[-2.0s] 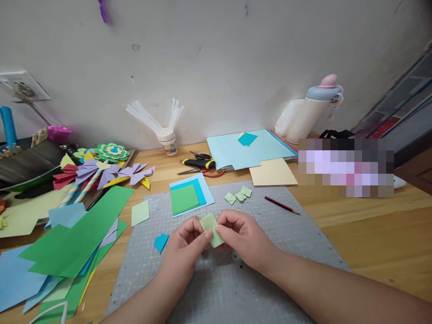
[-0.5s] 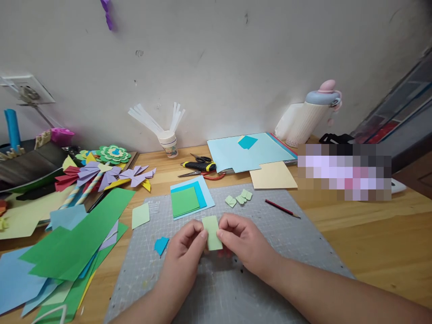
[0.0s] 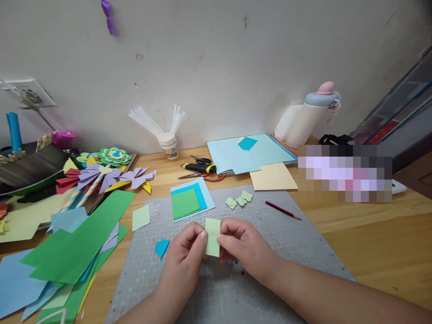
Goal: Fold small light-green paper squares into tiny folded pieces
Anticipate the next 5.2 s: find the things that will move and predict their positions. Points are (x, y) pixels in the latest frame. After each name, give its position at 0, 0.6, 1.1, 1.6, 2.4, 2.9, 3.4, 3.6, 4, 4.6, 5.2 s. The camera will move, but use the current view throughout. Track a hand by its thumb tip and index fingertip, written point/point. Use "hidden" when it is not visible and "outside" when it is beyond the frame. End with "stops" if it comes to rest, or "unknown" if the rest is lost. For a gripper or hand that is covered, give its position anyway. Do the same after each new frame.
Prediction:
small light-green folded paper: (213, 238) (214, 233) (214, 231) (216, 234) (222, 233) (228, 238) (219, 239) stops
left hand: (207, 230)/(204, 250) (210, 230)/(206, 252) (208, 229)/(206, 251) (210, 230)/(207, 225) (216, 240)/(213, 222) (212, 243)/(217, 247) (214, 254)/(217, 262) (217, 258)/(219, 265) (215, 249)/(211, 261) (211, 247)/(209, 255) (220, 274)/(225, 255)
right hand: (218, 241)/(223, 248) (219, 233)/(224, 243) (218, 234)/(223, 243) (211, 235)/(215, 242) (219, 215)/(221, 215) (220, 218)/(220, 216) (229, 251)/(235, 258) (232, 252)/(233, 256) (232, 241)/(234, 245) stops

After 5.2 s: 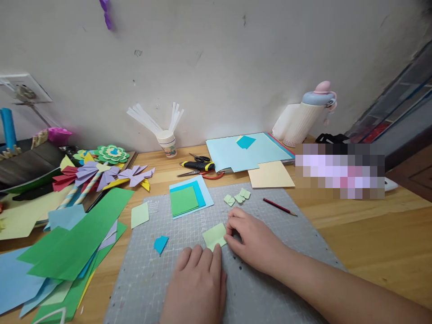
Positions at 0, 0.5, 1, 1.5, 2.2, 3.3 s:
left hand: (218, 268)/(223, 250) (218, 270)/(223, 249) (216, 266)/(222, 254) (215, 264)/(221, 253) (215, 261)/(219, 257) (214, 245)/(220, 245)
right hand: (231, 234)/(232, 239) (232, 234)/(231, 239) (233, 260)/(225, 258) (238, 261)/(227, 251) (240, 249)/(241, 259) (233, 244)/(228, 240)

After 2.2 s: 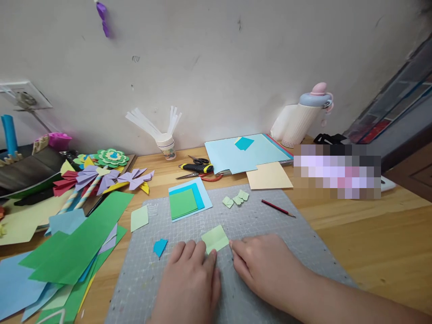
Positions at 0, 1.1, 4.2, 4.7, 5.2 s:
small light-green folded paper: (215, 239) (218, 236) (231, 245) stops
left hand: (214, 264)/(218, 260) (213, 248)/(219, 248) unknown
right hand: (238, 252)/(241, 262) (232, 247)/(227, 243) (239, 267)/(240, 257) (241, 245)/(234, 240) (245, 241)/(237, 238)

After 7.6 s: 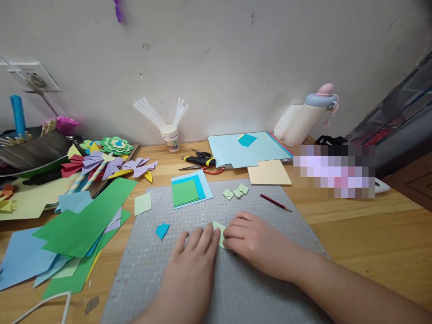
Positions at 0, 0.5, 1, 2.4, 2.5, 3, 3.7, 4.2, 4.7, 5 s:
left hand: (205, 257)/(219, 233) (214, 276)/(219, 250) (214, 274)/(222, 248) (208, 273)/(224, 246) (208, 272)/(224, 246) (215, 267)/(227, 247) (214, 264)/(226, 246) (214, 266)/(225, 247) (214, 261)/(225, 246) (209, 258)/(219, 257)
right hand: (230, 244)/(231, 252) (229, 238)/(229, 241) (229, 233)/(228, 238) (229, 234)/(230, 239) (229, 233)/(230, 238) (229, 233)/(230, 238) (229, 232)/(230, 237) (232, 246)/(233, 255) (239, 245)/(239, 254) (240, 245)/(243, 256)

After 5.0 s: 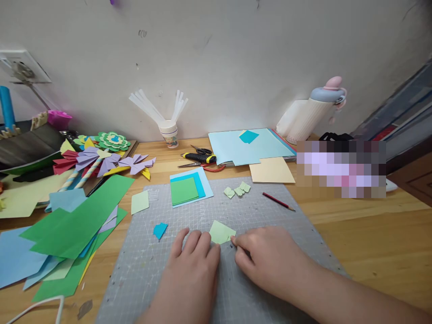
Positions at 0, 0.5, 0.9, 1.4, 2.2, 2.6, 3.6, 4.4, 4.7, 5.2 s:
small light-green folded paper: (222, 232) (222, 232) (220, 233) (220, 234) (228, 234) (224, 233) (218, 231) (214, 242) stops
left hand: (210, 260)/(219, 258) (208, 262)/(218, 259) (208, 261)/(217, 262) (207, 257)/(217, 261) (215, 235)/(220, 242) (214, 239)/(224, 248) (210, 243)/(218, 250) (209, 253)/(212, 261) (209, 253)/(210, 260) (208, 241)/(207, 244)
right hand: (242, 246)/(245, 258) (237, 248)/(224, 245) (241, 237)/(228, 236) (239, 238)/(225, 233) (232, 226)/(237, 230) (227, 234)/(233, 252) (238, 245)/(222, 250) (234, 256)/(223, 264) (236, 255)/(222, 264) (236, 256)/(220, 261)

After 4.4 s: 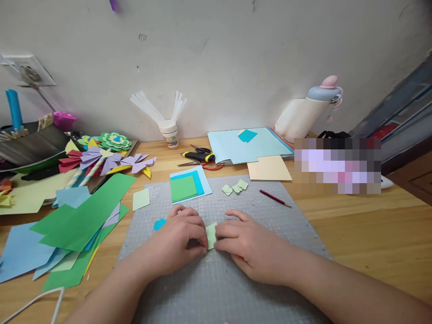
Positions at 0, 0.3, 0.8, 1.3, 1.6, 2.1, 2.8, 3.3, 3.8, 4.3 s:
left hand: (206, 246)/(209, 253) (206, 246)/(207, 252) (206, 235)/(205, 238) (204, 237)/(201, 239) (205, 236)/(202, 239) (209, 234)/(202, 234) (209, 234)/(201, 228) (209, 234)/(204, 229) (198, 225)/(197, 228) (202, 230)/(208, 232)
right hand: (230, 248)/(219, 256) (231, 248)/(218, 257) (232, 249)/(217, 253) (229, 254)/(214, 253) (231, 254)/(215, 254) (227, 256)/(213, 253) (221, 262)/(208, 252) (226, 260)/(216, 258) (226, 258)/(214, 258) (225, 247)/(218, 247)

